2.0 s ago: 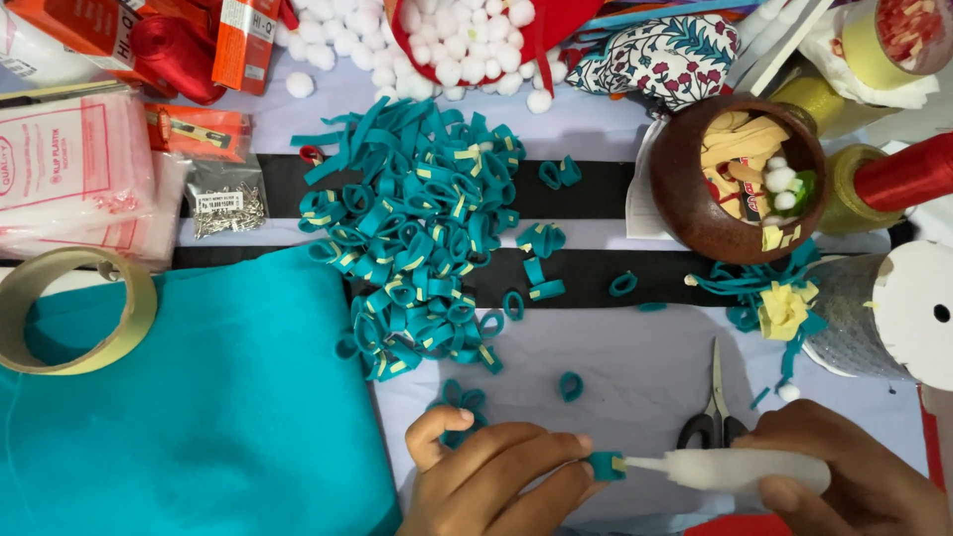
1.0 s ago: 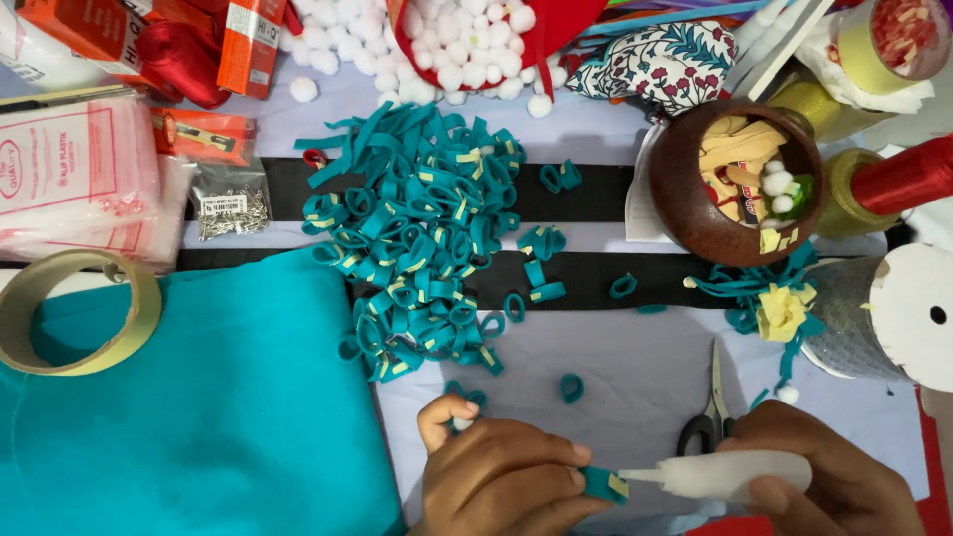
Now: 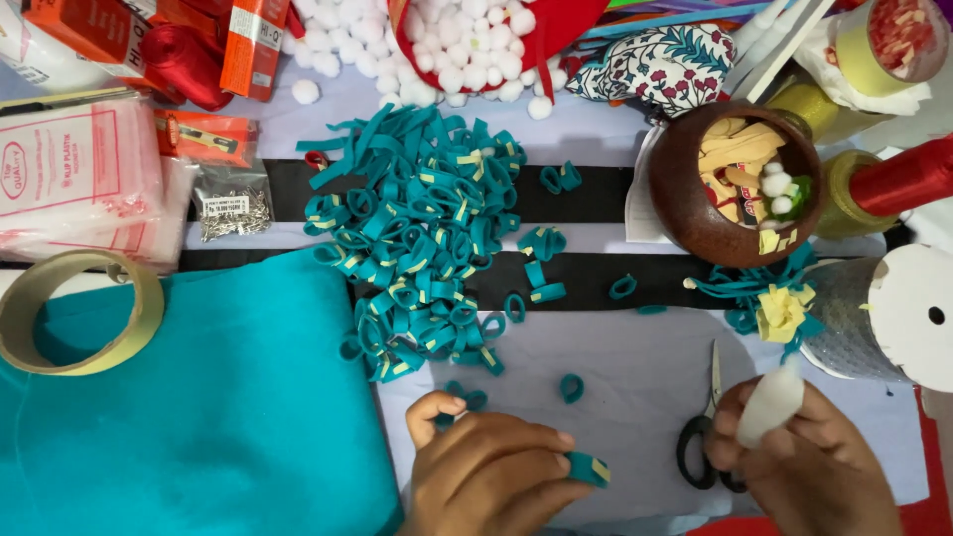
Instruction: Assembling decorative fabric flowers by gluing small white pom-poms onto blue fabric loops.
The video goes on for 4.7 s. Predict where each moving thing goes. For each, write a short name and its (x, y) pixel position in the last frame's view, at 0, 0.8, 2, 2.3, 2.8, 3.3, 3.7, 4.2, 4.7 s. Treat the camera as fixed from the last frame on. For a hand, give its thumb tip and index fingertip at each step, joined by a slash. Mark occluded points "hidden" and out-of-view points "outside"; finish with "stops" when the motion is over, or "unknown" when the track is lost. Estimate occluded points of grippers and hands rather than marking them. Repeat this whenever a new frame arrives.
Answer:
small white glue bottle: (771, 402) (696, 371) stops
teal fabric loop: (588, 469) (537, 448) (567, 493) (572, 500) stops
teal fabric loop: (572, 387) (572, 387) (620, 481) (606, 492) stops
left hand: (579, 476)/(579, 486) (543, 460)/(516, 456) (570, 504)/(556, 473) (573, 514)/(564, 477) (582, 514)/(571, 482) stops
right hand: (758, 421)/(732, 403) (702, 406)/(758, 356) (638, 492)/(620, 478) (632, 513)/(610, 494) (649, 506)/(615, 497) (644, 511)/(614, 508) (644, 506)/(608, 506) (629, 504)/(603, 493) (619, 502)/(615, 488)

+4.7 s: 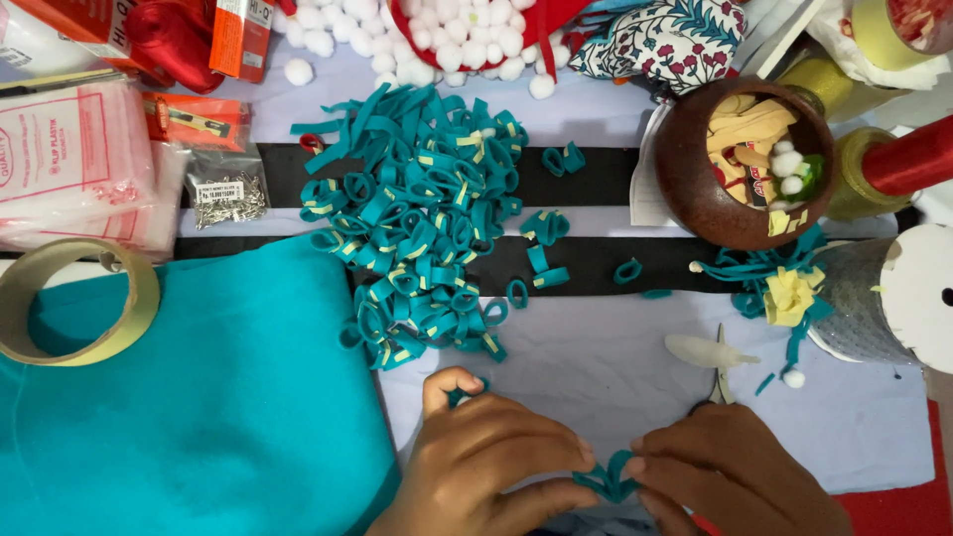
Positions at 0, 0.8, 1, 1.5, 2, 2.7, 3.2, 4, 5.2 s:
teal fabric loop: (593, 481) (600, 458) (603, 454) (599, 392) (583, 374) (588, 373) (586, 369) (563, 380) (563, 380)
teal fabric loop: (621, 473) (628, 451) (630, 449) (623, 397) (605, 380) (609, 378) (607, 371) (576, 367) (596, 373)
left hand: (599, 489)/(583, 464) (603, 469)/(585, 433) (605, 465)/(590, 431) (572, 401)/(567, 372) (575, 389)/(560, 361) (572, 388)/(574, 369) (557, 388)/(554, 344) (529, 391)/(532, 368) (527, 416)/(531, 394)
right hand: (633, 481)/(629, 467) (655, 461)/(647, 420) (653, 456)/(646, 426) (640, 403)/(647, 392) (619, 382)/(624, 371) (618, 379)/(623, 368) (620, 372)/(622, 358) (591, 368)/(588, 351) (610, 365)/(612, 365)

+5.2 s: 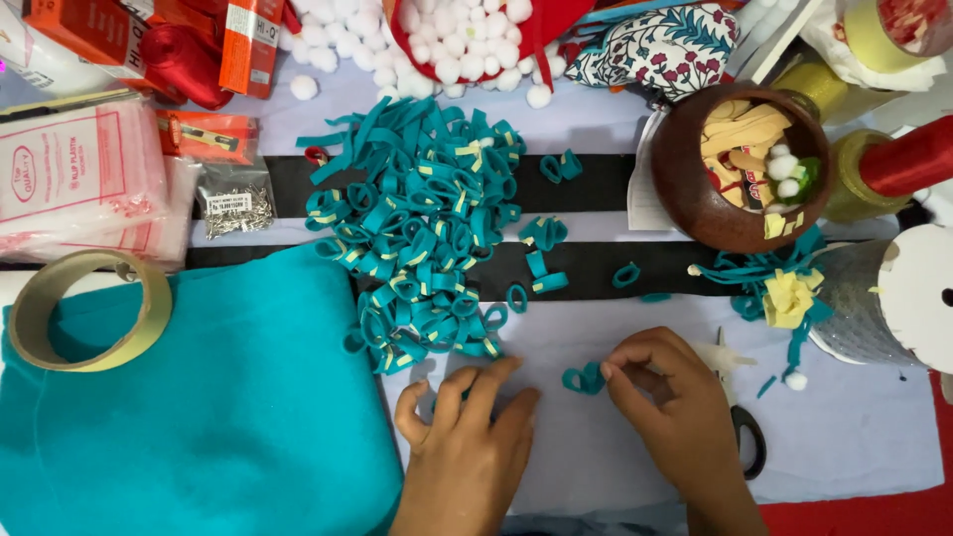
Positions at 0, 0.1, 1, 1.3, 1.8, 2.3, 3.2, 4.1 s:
teal fabric loop: (491, 353) (491, 353) (491, 353) (491, 353) (491, 353) (491, 353) (491, 353) (538, 340)
left hand: (527, 420)/(530, 398) (527, 419)/(529, 403) (529, 408)/(537, 378) (477, 397)/(488, 372) (448, 400)/(457, 376) (498, 372)/(486, 341) (455, 367)/(452, 360) (491, 389)/(497, 370)
right hand: (608, 369)/(611, 369) (610, 370)/(611, 372) (592, 372)/(591, 362) (720, 417)/(704, 420) (705, 421)/(766, 355) (710, 407)/(746, 350) (521, 441)/(513, 413) (552, 352)/(562, 328)

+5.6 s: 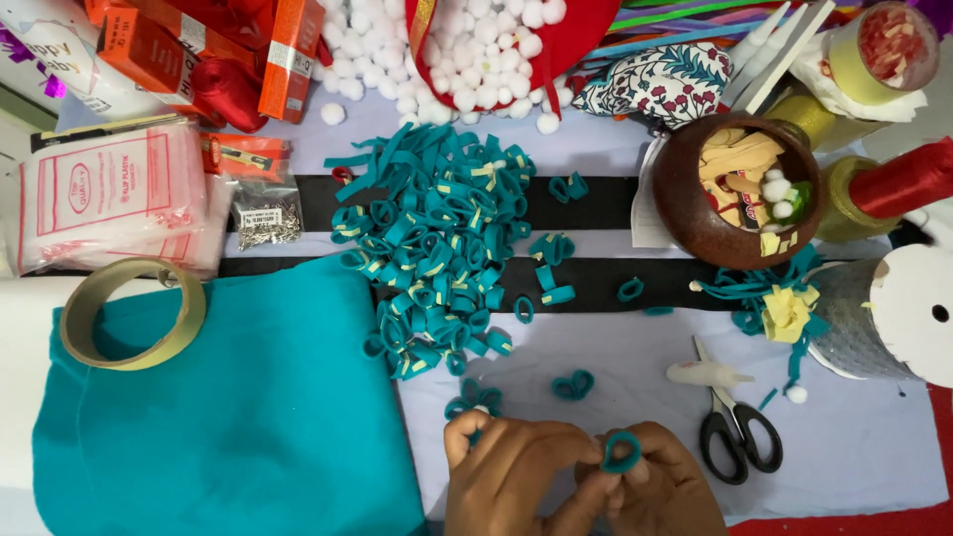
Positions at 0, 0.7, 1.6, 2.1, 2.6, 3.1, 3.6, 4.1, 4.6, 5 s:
teal fabric loop: (563, 389) (563, 389) (563, 389) (563, 389) (563, 389) (563, 389) (563, 389) (559, 398) (566, 422) (563, 418)
teal fabric loop: (582, 383) (582, 383) (582, 383) (582, 383) (582, 383) (582, 383) (582, 383) (579, 388) (585, 405) (581, 401)
teal fabric loop: (619, 451) (617, 462) (619, 426) (595, 400) (592, 397) (594, 398) (594, 397) (607, 407) stops
left hand: (611, 455)/(593, 463) (593, 450)/(583, 470) (574, 443)/(560, 407) (551, 410)/(550, 383) (556, 409)/(543, 388) (553, 417)/(546, 382) (554, 411)/(548, 380) (562, 417)/(552, 387) (573, 439)/(560, 412) (568, 434)/(558, 407)
right hand: (625, 462)/(614, 456) (646, 493)/(644, 443) (628, 447)/(625, 430) (606, 421)/(602, 405) (597, 418)/(594, 400) (621, 424)/(615, 404) (602, 424)/(602, 404) (619, 440)/(629, 410) (652, 396)/(700, 365) (664, 386)/(692, 372)

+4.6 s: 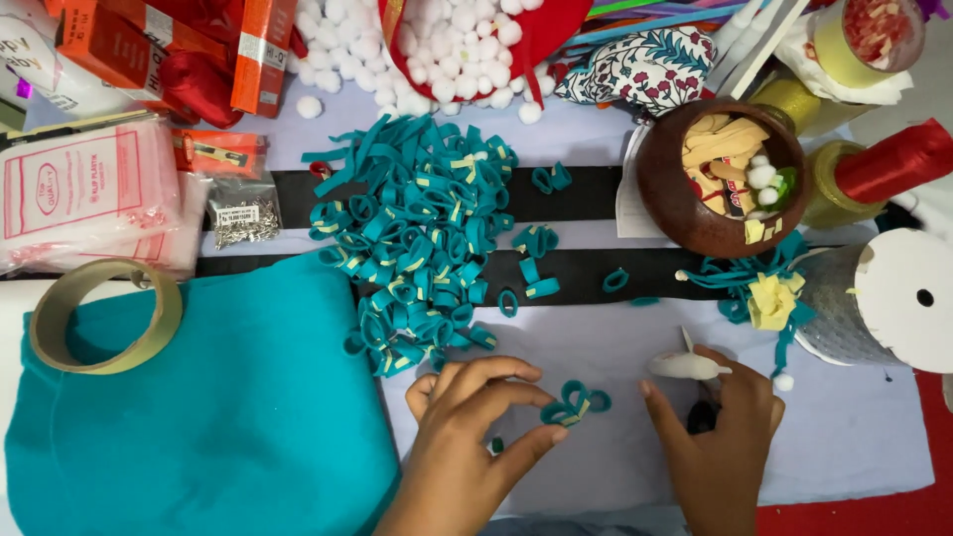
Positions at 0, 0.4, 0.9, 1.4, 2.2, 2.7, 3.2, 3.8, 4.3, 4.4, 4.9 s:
small white glue bottle: (686, 365) (686, 362) (686, 396) (667, 414) (669, 389) (667, 391) (668, 391) (669, 392) (674, 397) stops
teal fabric loop: (557, 414) (553, 410) (564, 420) (561, 403) (561, 376) stops
teal fabric loop: (575, 396) (570, 392) (584, 402) (582, 385) (579, 357) stops
left hand: (564, 431)/(551, 403) (558, 426)/(549, 398) (571, 439)/(559, 408) (571, 423)/(559, 391) (572, 397)/(557, 370) stops
right hand: (645, 386)/(692, 353) (657, 375)/(685, 360) (669, 413)/(679, 387) (688, 439)/(681, 409) (694, 408)/(686, 371) (690, 410)/(685, 374) (694, 410)/(687, 375) (701, 412)/(690, 379) (705, 418)/(697, 386) (702, 423)/(697, 387) (698, 422)/(695, 388)

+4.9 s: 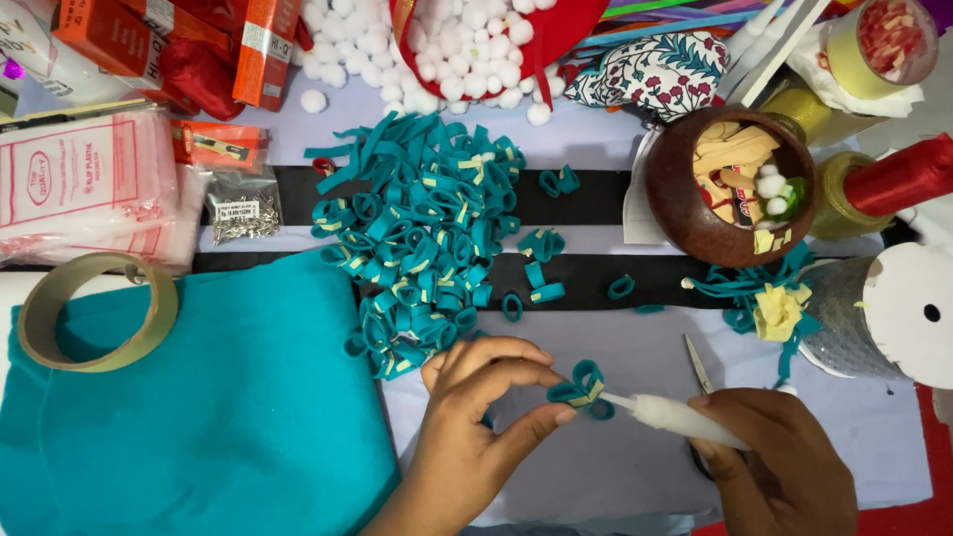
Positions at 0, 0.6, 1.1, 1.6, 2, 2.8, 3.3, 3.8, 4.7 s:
small white glue bottle: (681, 417) (677, 417) (682, 411) (704, 387) (679, 379) stops
teal fabric loop: (563, 395) (565, 397) (567, 395) (565, 391) (565, 391) (574, 409) (578, 430) (583, 438) (581, 442)
teal fabric loop: (587, 377) (587, 380) (588, 380) (586, 375) (583, 374) (595, 394) (600, 414) (606, 422) (603, 423)
teal fabric loop: (602, 409) (602, 409) (602, 409) (602, 409) (602, 409) (624, 420) (639, 427) (630, 435) (623, 436)
left hand: (571, 411)/(562, 384) (572, 415)/(563, 388) (573, 413)/(564, 386) (573, 408)/(562, 381) (573, 412)/(561, 380) (580, 425)/(568, 396) (585, 442)/(569, 407) (587, 453)/(572, 418) (590, 452)/(571, 424)
right hand: (700, 436)/(698, 401) (702, 435)/(696, 400) (707, 423)/(700, 397) (679, 394)/(685, 376) (661, 387)/(664, 359) (614, 431)/(612, 409) (661, 444)/(650, 439) (656, 466)/(640, 444) (657, 463)/(630, 449)

